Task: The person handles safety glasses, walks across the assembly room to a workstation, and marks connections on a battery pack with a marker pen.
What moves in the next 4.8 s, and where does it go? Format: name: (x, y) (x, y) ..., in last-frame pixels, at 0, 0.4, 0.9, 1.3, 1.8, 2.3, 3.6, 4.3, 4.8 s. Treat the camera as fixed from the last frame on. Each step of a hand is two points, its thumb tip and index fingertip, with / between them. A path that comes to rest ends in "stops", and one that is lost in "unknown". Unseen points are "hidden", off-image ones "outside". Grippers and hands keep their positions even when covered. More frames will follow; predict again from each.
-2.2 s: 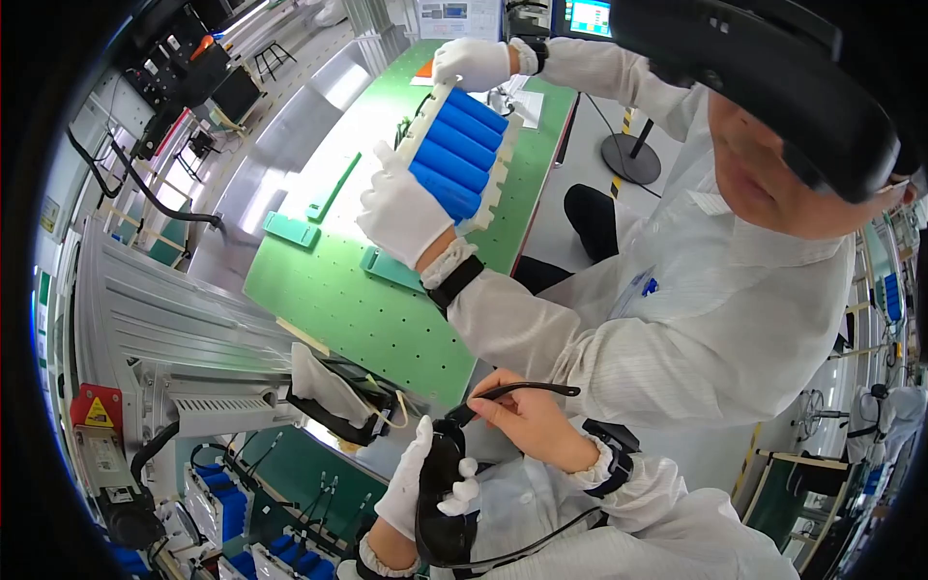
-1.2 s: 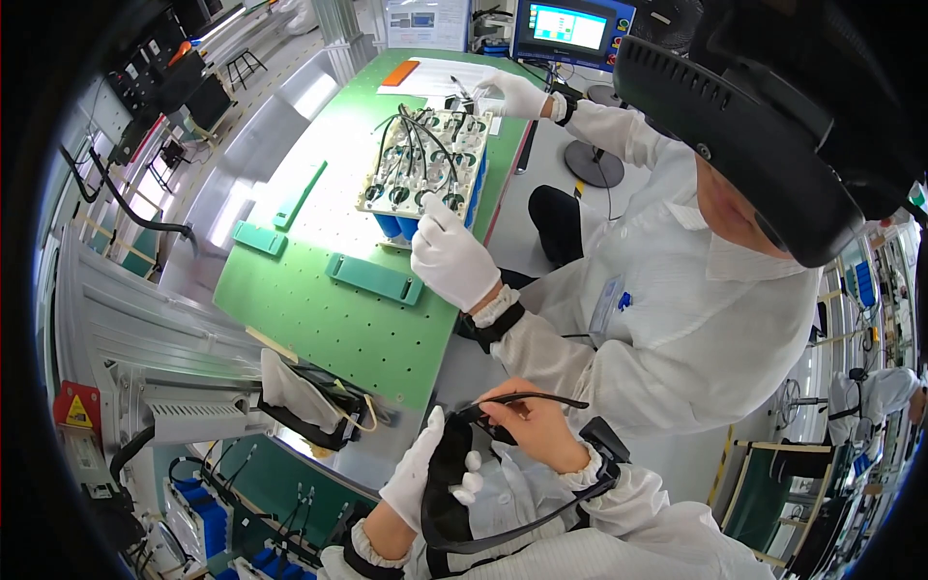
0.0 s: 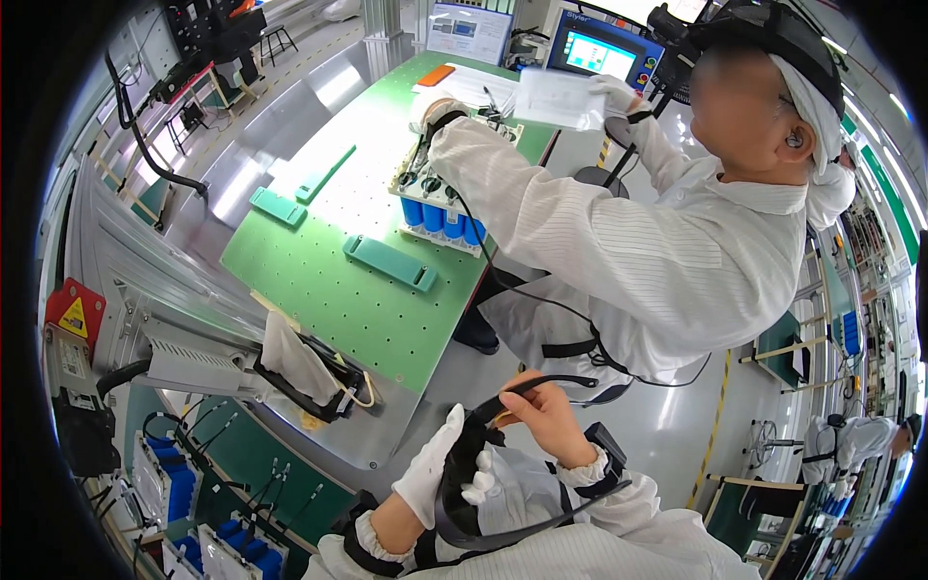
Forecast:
black safety glasses: (458, 486) (458, 508) (470, 517) (474, 523) (458, 496) (476, 465) (466, 480) (420, 460) (439, 462)
black glasses temple arm: (526, 386) (550, 399) (568, 418) (560, 414) (551, 403) (523, 455) (569, 396) (541, 387) (547, 410)
left hand: (454, 409)/(491, 442) (459, 429)/(495, 453) (471, 443)/(507, 484) (472, 458)/(508, 487) (441, 423)/(479, 436) (469, 389)/(498, 409) (467, 412)/(512, 432) (426, 398)/(456, 401) (463, 467)/(439, 432)
right hand: (505, 397)/(504, 393) (528, 412)/(524, 406) (552, 430)/(544, 420) (545, 428)/(535, 423) (527, 420)/(511, 410) (536, 444)/(522, 405) (594, 379)/(553, 385) (553, 380)/(525, 384) (552, 411)/(533, 395)

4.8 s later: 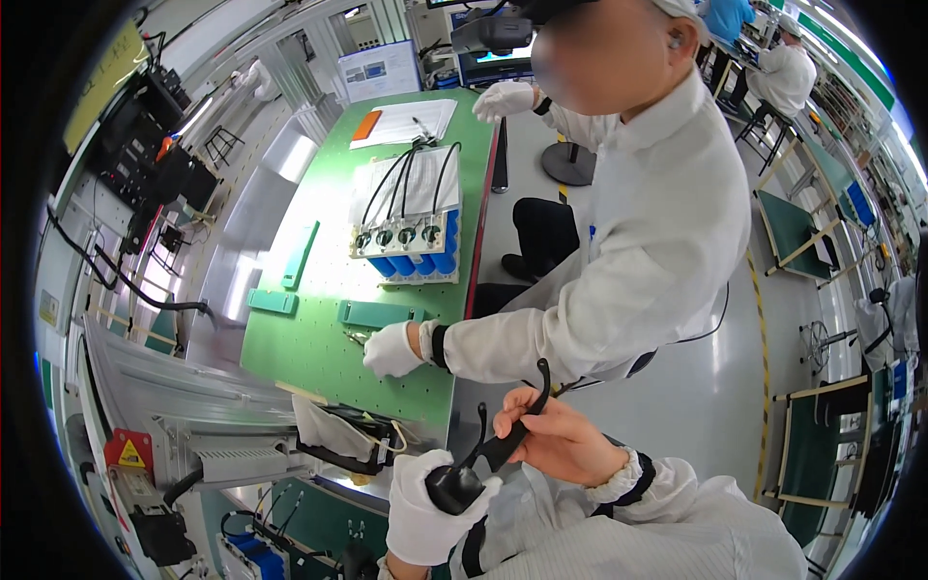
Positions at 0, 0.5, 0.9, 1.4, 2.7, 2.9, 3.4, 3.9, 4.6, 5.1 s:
black safety glasses: (452, 489) (460, 502) (469, 504) (470, 504) (449, 509) (453, 508) (464, 507) (475, 506) (471, 509) (471, 517)
black glasses temple arm: (528, 419) (522, 425) (510, 445) (511, 453) (516, 460) (521, 460) (535, 454) (542, 451) (538, 455) (534, 462)
left hand: (479, 487)/(441, 463) (476, 498)/(450, 478) (482, 497)/(457, 479) (485, 498)/(454, 479) (462, 500)/(434, 483) (465, 502)/(440, 484) unknown
right hand: (532, 418)/(510, 409) (528, 439)/(503, 428) (524, 441)/(498, 430) (525, 444)/(497, 434) (509, 480)/(495, 462) (509, 486)/(498, 468) (526, 480)/(516, 458) (536, 477)/(522, 453) (533, 477)/(520, 456) (524, 492)/(515, 466)

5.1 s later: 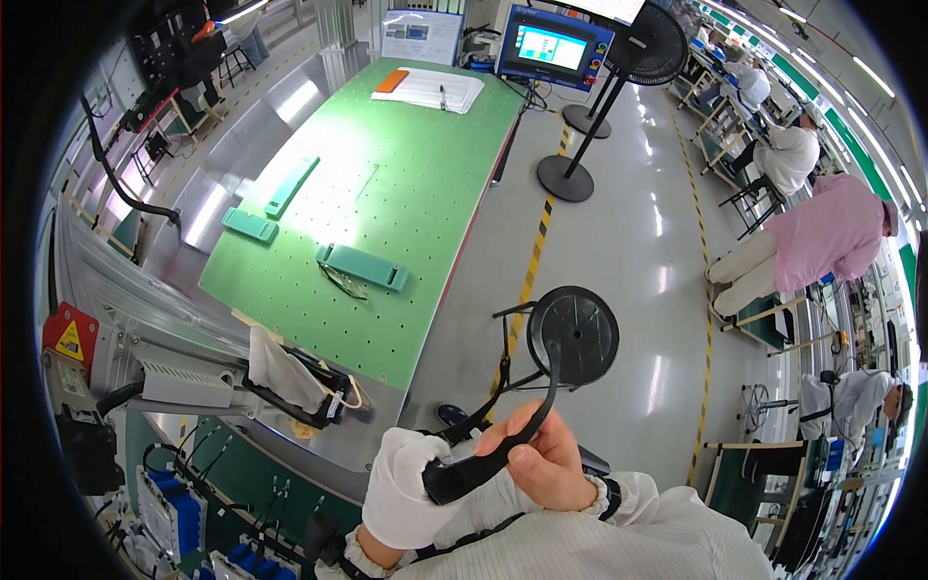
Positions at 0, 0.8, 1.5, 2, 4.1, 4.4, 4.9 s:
black safety glasses: (445, 480) (447, 486) (464, 491) (383, 468) (382, 505) (333, 497) (300, 512)
black glasses temple arm: (534, 423) (530, 426) (529, 434) (579, 347) (426, 474) (460, 404) (316, 516)
left hand: (461, 475)/(445, 450) (491, 490)/(448, 462) (503, 487)/(471, 469) (361, 421)/(328, 388) (342, 462)/(343, 458) (317, 477)/(299, 470) (300, 514)/(285, 527)
right hand: (521, 453)/(511, 426) (514, 459)/(508, 433) (497, 470)/(496, 446) (575, 345)/(557, 353) (410, 511)/(433, 512) (428, 428)/(425, 422) (335, 540)/(345, 532)

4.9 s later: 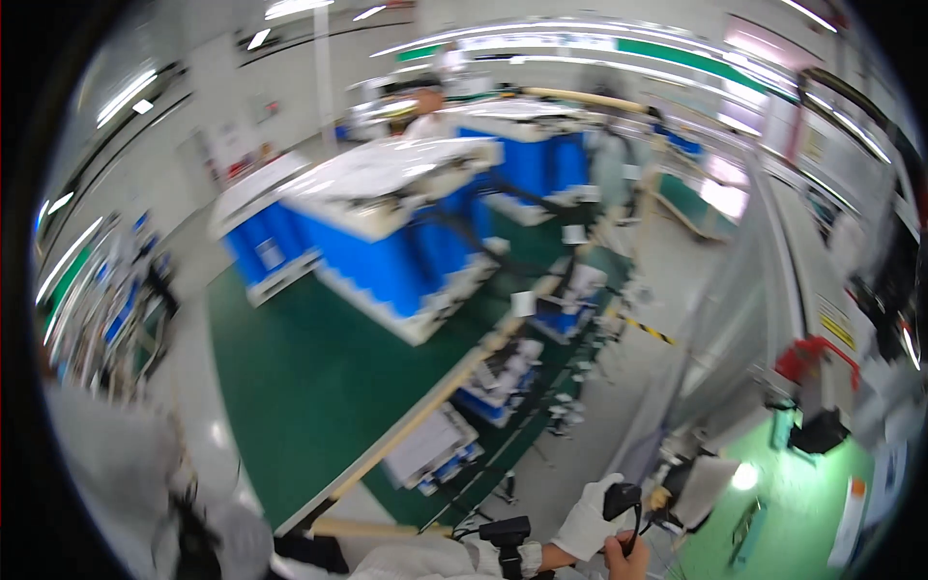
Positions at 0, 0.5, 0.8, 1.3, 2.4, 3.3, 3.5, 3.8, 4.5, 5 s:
black safety glasses: (619, 502) (552, 544) (509, 579) outside outside outside outside outside outside outside
black glasses temple arm: (635, 531) (566, 573) outside outside (256, 568) outside outside outside (240, 572) (239, 569)
left hand: (618, 502)/(601, 477) (572, 549)/(552, 534) (524, 579)/(511, 566) outside outside outside outside outside outside outside
right hand: (611, 541)/(609, 546) outside outside outside (257, 574)/(251, 564) outside outside outside outside/(240, 578) outside

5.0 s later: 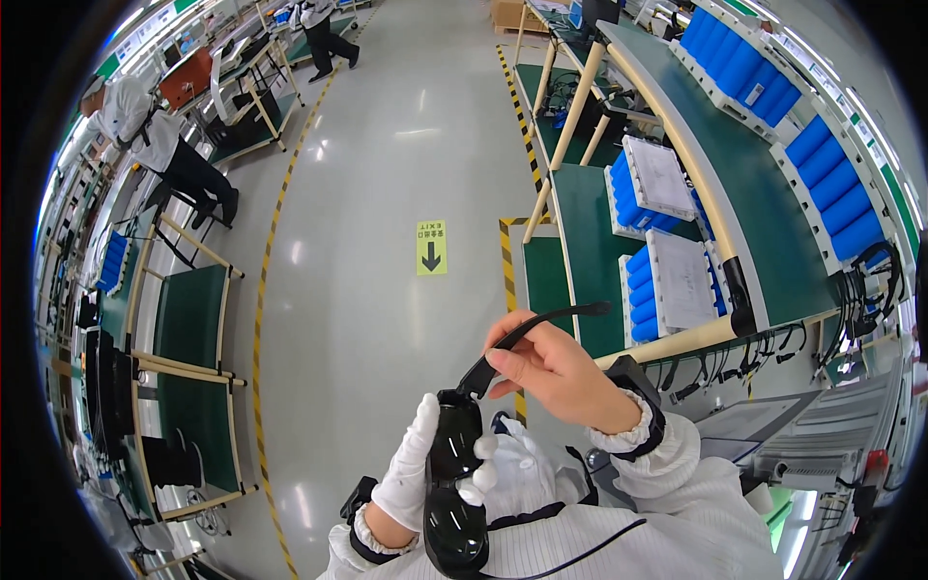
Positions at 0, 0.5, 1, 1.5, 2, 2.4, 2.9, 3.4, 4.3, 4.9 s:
black safety glasses: (455, 481) (468, 487) (469, 485) (476, 483) (437, 486) (335, 548) outside (300, 574) outside (174, 374)
black glasses temple arm: (519, 331) (525, 341) (524, 337) (521, 353) (420, 379) (279, 467) (241, 543) (234, 546) (201, 556) (165, 333)
left hand: (419, 397)/(471, 413) (430, 397)/(489, 419) (433, 397)/(506, 429) (437, 392)/(500, 402) (375, 435)/(423, 446) (282, 527)/(300, 519) outside/(272, 572) (263, 565)/(260, 556) (227, 571)/outside (175, 359)/(156, 358)
right hand: (492, 358)/(489, 350) (497, 367)/(495, 357) (500, 363)/(497, 352) (498, 374)/(492, 366) (419, 391)/(415, 386) (288, 488)/(288, 481) (256, 556)/(254, 557) (239, 545)/(229, 544) (211, 447)/(219, 456) (362, 243)/(360, 254)

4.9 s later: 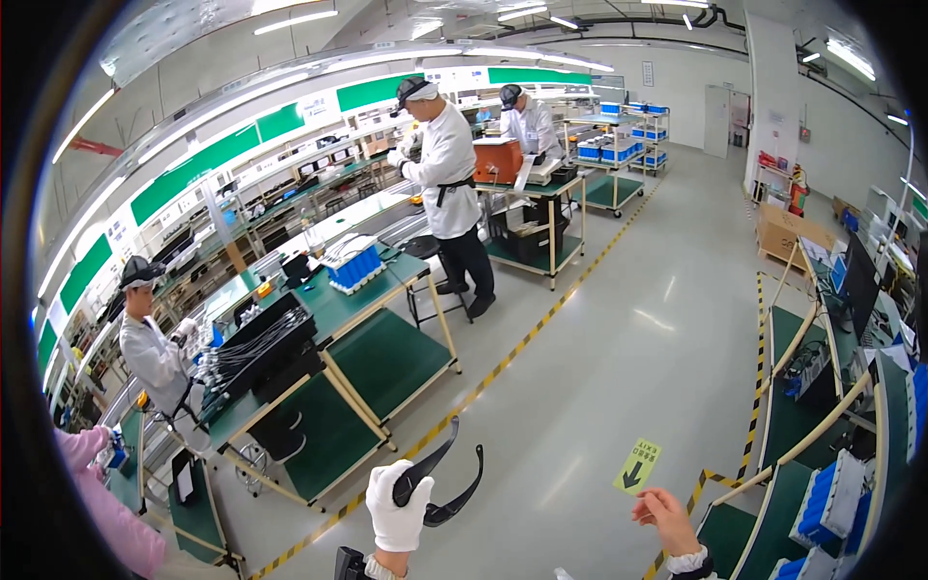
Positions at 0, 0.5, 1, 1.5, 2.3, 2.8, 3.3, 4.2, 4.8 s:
black safety glasses: (419, 496) (424, 389) (440, 304) (449, 246) (425, 208) stops
black glasses temple arm: (434, 457) (441, 363) (466, 295) (467, 229) (438, 199) (444, 180) (429, 197) stops
left hand: (428, 483)/(409, 470) (434, 384)/(421, 369) (455, 309)/(448, 289) (462, 247)/(450, 237) (433, 210)/(424, 201) (419, 206)/(411, 206) stops
right hand: (649, 498)/(638, 500) (567, 394)/(564, 394) (466, 298)/(468, 293) (469, 232)/(468, 227) (438, 201)/(437, 199) (445, 182)/(440, 184) (430, 196)/(425, 200) (422, 196)/(421, 195) (425, 194)/(423, 193)

